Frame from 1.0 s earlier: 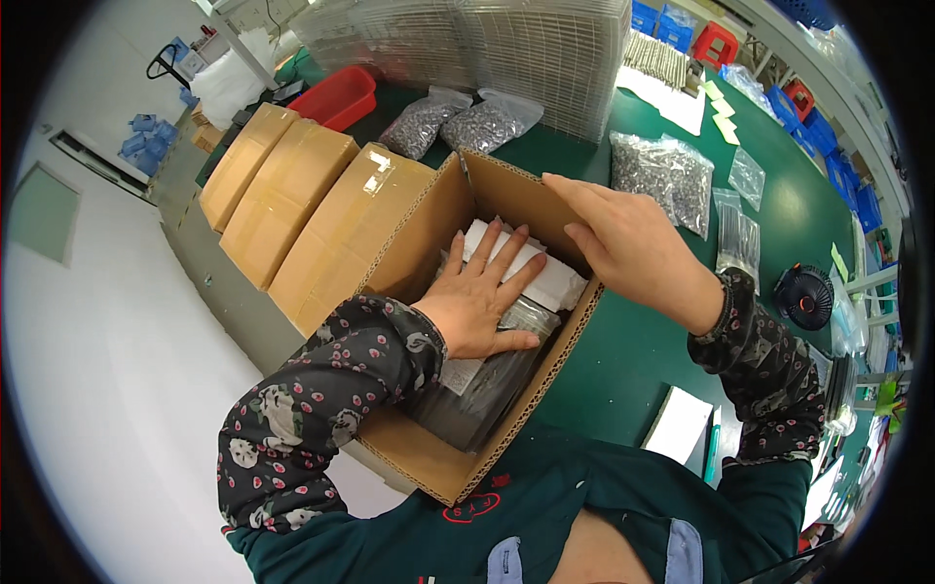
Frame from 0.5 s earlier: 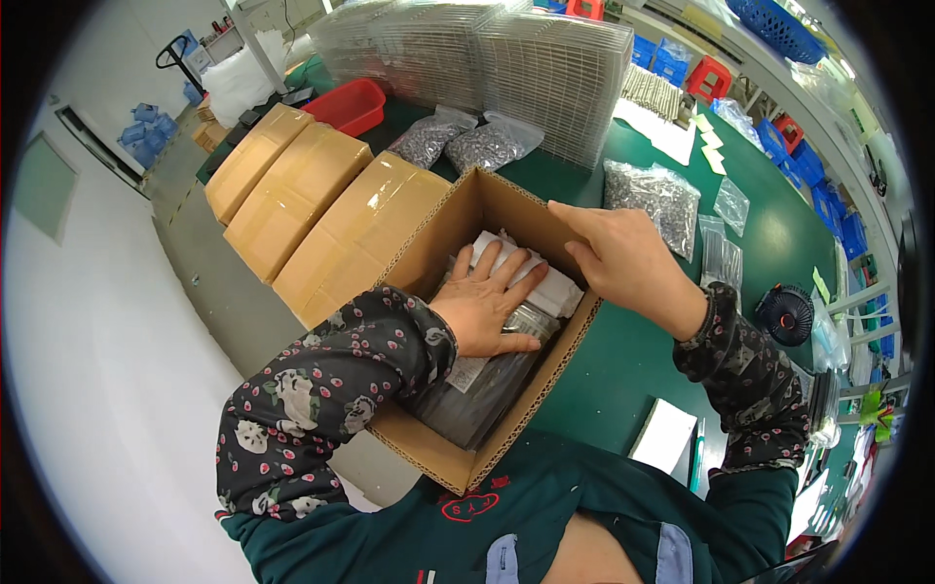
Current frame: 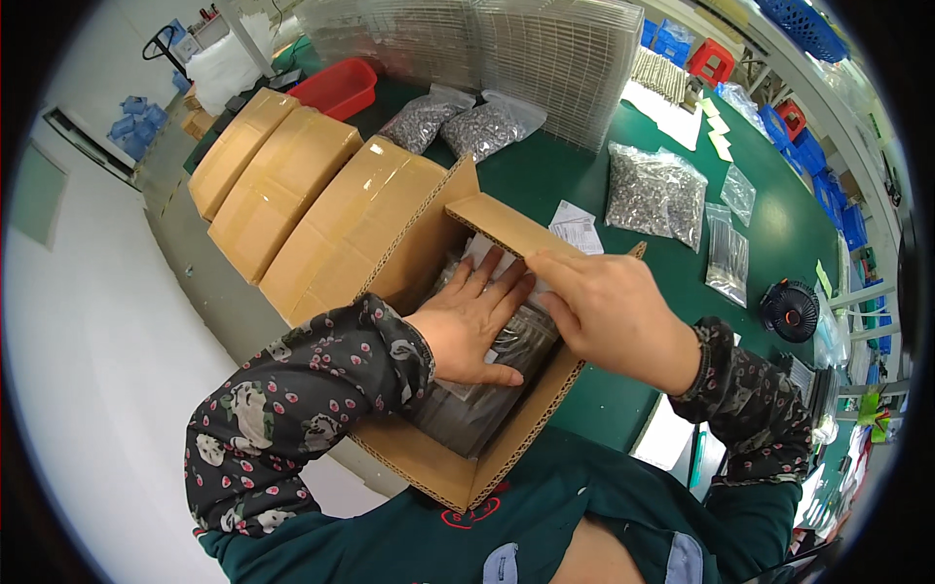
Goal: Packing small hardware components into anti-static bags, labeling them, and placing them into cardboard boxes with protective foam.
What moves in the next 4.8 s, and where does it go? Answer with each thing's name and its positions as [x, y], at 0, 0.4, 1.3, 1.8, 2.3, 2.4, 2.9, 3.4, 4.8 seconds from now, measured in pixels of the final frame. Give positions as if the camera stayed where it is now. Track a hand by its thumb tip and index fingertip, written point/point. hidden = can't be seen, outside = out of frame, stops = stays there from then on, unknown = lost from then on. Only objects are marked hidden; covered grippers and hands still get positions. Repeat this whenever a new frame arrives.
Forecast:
brown cardboard box: [479, 336] [477, 336] [458, 332] [467, 328] [471, 322] [471, 324] [468, 327] [473, 327] [476, 332]
left hand: [514, 375]/[522, 276] [502, 383]/[509, 291] [479, 449]/[466, 390] [512, 364]/[505, 292] [515, 334]/[507, 281] [515, 327]/[505, 281] [506, 324]/[502, 296] [520, 324]/[513, 278] [495, 316]/[486, 266]
right hand: [562, 295]/[545, 256] [556, 312]/[551, 297] [536, 283]/[532, 244] [543, 277]/[534, 246] [572, 242]/[568, 227] [565, 248]/[562, 229] [544, 301]/[535, 255] [550, 291]/[541, 251] [541, 375]/[546, 316]

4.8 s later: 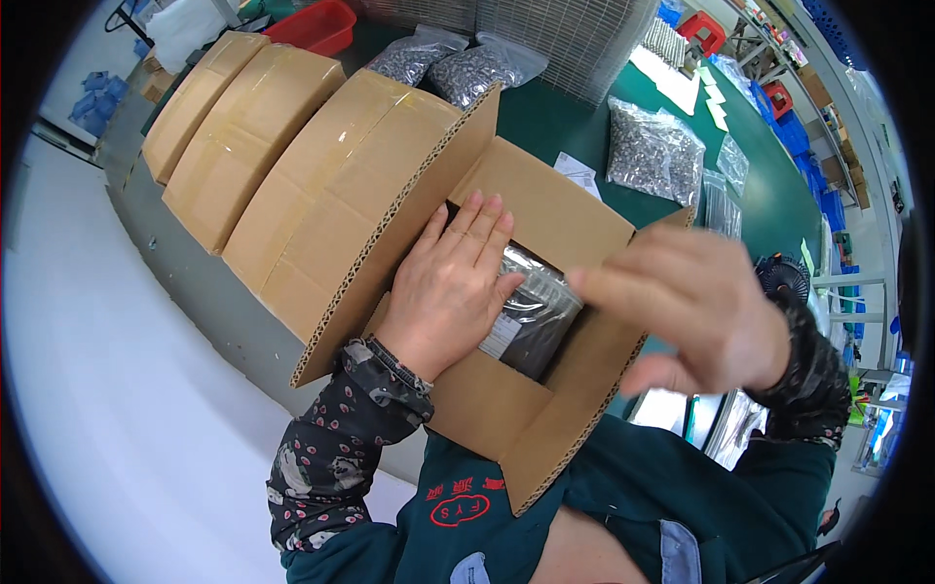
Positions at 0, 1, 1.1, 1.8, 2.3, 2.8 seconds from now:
brown cardboard box: [494, 296] [481, 272] [492, 281] [496, 285] [498, 289] [551, 349]
left hand: [515, 278]/[505, 220] [258, 297]/[307, 210] [322, 301]/[376, 233] [499, 370]/[474, 282] [481, 349]/[416, 272] [510, 402]/[497, 300]
right hand: [603, 357]/[609, 285] [478, 282]/[467, 263] [483, 285]/[470, 267] [496, 167]/[504, 123] [506, 160]/[519, 149] [618, 264]/[635, 222]

